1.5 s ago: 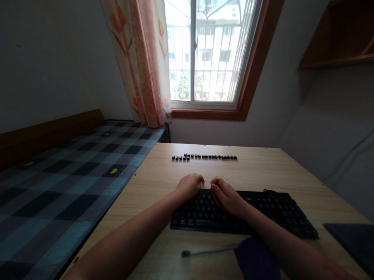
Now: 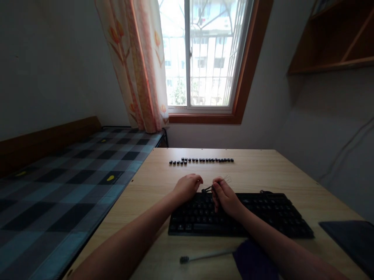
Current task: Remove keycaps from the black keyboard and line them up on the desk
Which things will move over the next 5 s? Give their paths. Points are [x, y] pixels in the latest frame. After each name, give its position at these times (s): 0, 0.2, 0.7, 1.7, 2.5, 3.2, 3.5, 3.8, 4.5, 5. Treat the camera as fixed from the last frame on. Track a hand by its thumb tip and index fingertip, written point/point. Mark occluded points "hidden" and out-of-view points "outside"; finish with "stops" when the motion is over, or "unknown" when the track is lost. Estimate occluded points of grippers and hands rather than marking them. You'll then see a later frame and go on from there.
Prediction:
wire keycap puller: [216, 186] [217, 185] [221, 182] [260, 193] [259, 199] [257, 197] [249, 193] [230, 189] [215, 186] [217, 191]
black keycap: [203, 191] [205, 190] [206, 187] [191, 168] [189, 161] stops
left hand: [200, 182]/[203, 184] [206, 188]/[208, 184] [202, 190]/[208, 186] [190, 171]/[192, 170] [189, 164]/[190, 161] [188, 159]/[188, 157] [202, 169]/[203, 171] [210, 185]/[211, 188] stops
right hand: [213, 183]/[213, 187] [214, 182]/[214, 186] [217, 183]/[217, 186] [255, 193]/[253, 196] [253, 198]/[252, 202] [251, 196]/[250, 200] [241, 193]/[240, 197] [224, 188]/[224, 194] [210, 188]/[211, 194] [212, 191]/[213, 194]

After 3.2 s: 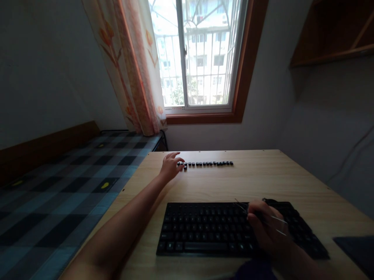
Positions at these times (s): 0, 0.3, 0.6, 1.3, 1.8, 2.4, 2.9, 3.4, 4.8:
wire keycap puller: [258, 214] [248, 207] [227, 202] [210, 197] [212, 203] [241, 204] [239, 214] [243, 215] [249, 210]
black keycap: hidden hidden hidden hidden hidden [224, 201] [220, 206] [216, 201] [191, 180]
left hand: [183, 165]/[184, 163] [197, 177]/[199, 178] [206, 194]/[207, 197] [205, 194]/[207, 197] [204, 195]/[207, 197] [206, 195]/[209, 194] [218, 209]/[224, 205] [214, 204]/[219, 196] [192, 182]/[193, 181]
right hand: [250, 214]/[249, 217] [240, 207]/[238, 212] [219, 202]/[220, 207] [204, 200]/[206, 206] [207, 204]/[208, 207] [238, 203]/[236, 206] [234, 214]/[232, 216] [237, 214]/[234, 218] [242, 210]/[241, 214]

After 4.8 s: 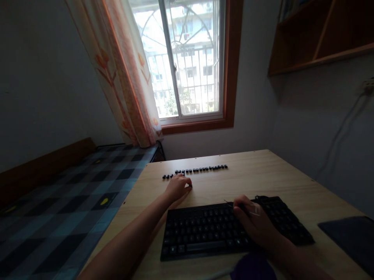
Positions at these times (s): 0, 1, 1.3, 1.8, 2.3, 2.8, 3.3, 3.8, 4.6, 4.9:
wire keycap puller: [242, 207] [243, 206] [242, 204] [231, 206] [217, 198] [216, 203] [220, 205] [219, 209] [224, 214] [223, 214]
black keycap: [190, 187] [187, 173] stops
left hand: [191, 188]/[191, 187] [187, 176]/[188, 174] [183, 168]/[183, 167] [202, 198]/[206, 199] [203, 200]/[208, 202] [203, 200]/[207, 202] [203, 200]/[207, 202] [203, 197]/[208, 199] [210, 207]/[212, 202] [206, 208]/[210, 204]
right hand: [235, 207]/[235, 212] [236, 206]/[236, 211] [236, 206]/[235, 210] [224, 207]/[224, 212] [210, 196]/[213, 205] [210, 204]/[211, 212] [214, 202]/[215, 211] [216, 207]/[214, 213] [220, 213]/[217, 219] [218, 214]/[216, 219]

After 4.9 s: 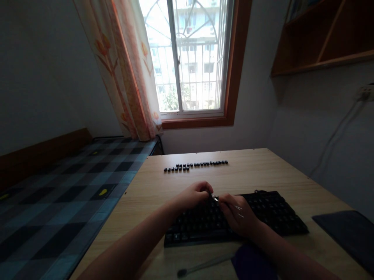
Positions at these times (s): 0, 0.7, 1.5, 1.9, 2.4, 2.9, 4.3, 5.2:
wire keycap puller: [226, 204] [242, 193] [246, 192] [246, 192] [246, 193] [246, 194] [240, 195] [226, 191]
black keycap: [210, 194] [187, 172] [192, 183] [194, 178] [194, 175] [194, 172] stops
left hand: [209, 199]/[212, 195] [192, 173]/[187, 171] [192, 186]/[196, 184] [194, 181]/[196, 179] [194, 176]/[195, 175] [193, 173]/[194, 171] [204, 190]/[208, 184] [203, 189]/[203, 193]
right hand: [221, 203]/[219, 209] [238, 192]/[236, 196] [241, 191]/[238, 194] [241, 191]/[238, 195] [240, 192]/[238, 195] [240, 193]/[238, 196] [234, 193]/[232, 197] [220, 188]/[220, 197]

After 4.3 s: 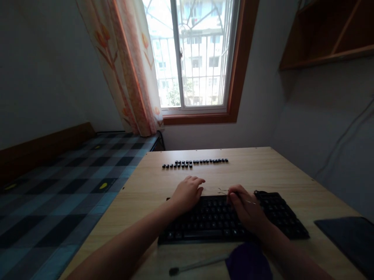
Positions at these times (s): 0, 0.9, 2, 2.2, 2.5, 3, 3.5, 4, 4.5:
wire keycap puller: [237, 196] [223, 191] [221, 199] [223, 201] [223, 200] [225, 193] [221, 178] hidden hidden
black keycap: hidden hidden [207, 190] [207, 191] [209, 190] [210, 191] [208, 175] [197, 169] [195, 167]
left hand: [201, 188]/[205, 182] [200, 187]/[200, 191] [206, 186]/[204, 191] [208, 187]/[209, 193] [209, 188]/[210, 194] [210, 188]/[212, 196] [198, 181]/[195, 187] [189, 185]/[186, 188] [189, 185]/[186, 187]
right hand: [231, 194]/[228, 197] [217, 187]/[217, 196] [218, 196]/[216, 204] [220, 199]/[215, 204] [222, 199]/[219, 204] [218, 193]/[213, 186] [209, 178]/[210, 176] [198, 171]/[197, 169] [196, 169]/[197, 168]

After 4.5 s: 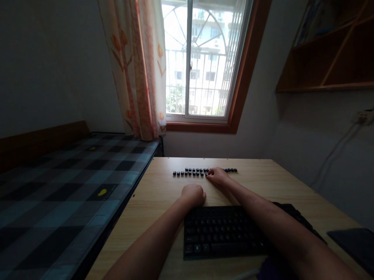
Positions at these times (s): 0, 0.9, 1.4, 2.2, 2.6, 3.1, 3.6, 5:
wire keycap puller: hidden [241, 179] [250, 198] [248, 205] [251, 206] [255, 205] [263, 206] hidden
black keycap: hidden hidden hidden hidden hidden hidden [235, 199] [220, 185]
left hand: [205, 193]/[200, 195] [205, 192]/[199, 195] [208, 191]/[200, 197] [208, 191]/[200, 197] [221, 189]/[213, 198] [236, 210]/[229, 208] [234, 204]/[231, 202] [223, 200]/[213, 203]
right hand: [208, 177]/[207, 176] [241, 165]/[232, 179] [244, 202]/[241, 206] [243, 205]/[243, 213] [246, 204]/[244, 212] [249, 200]/[248, 205] [257, 201]/[255, 210] [222, 187]/[219, 186]

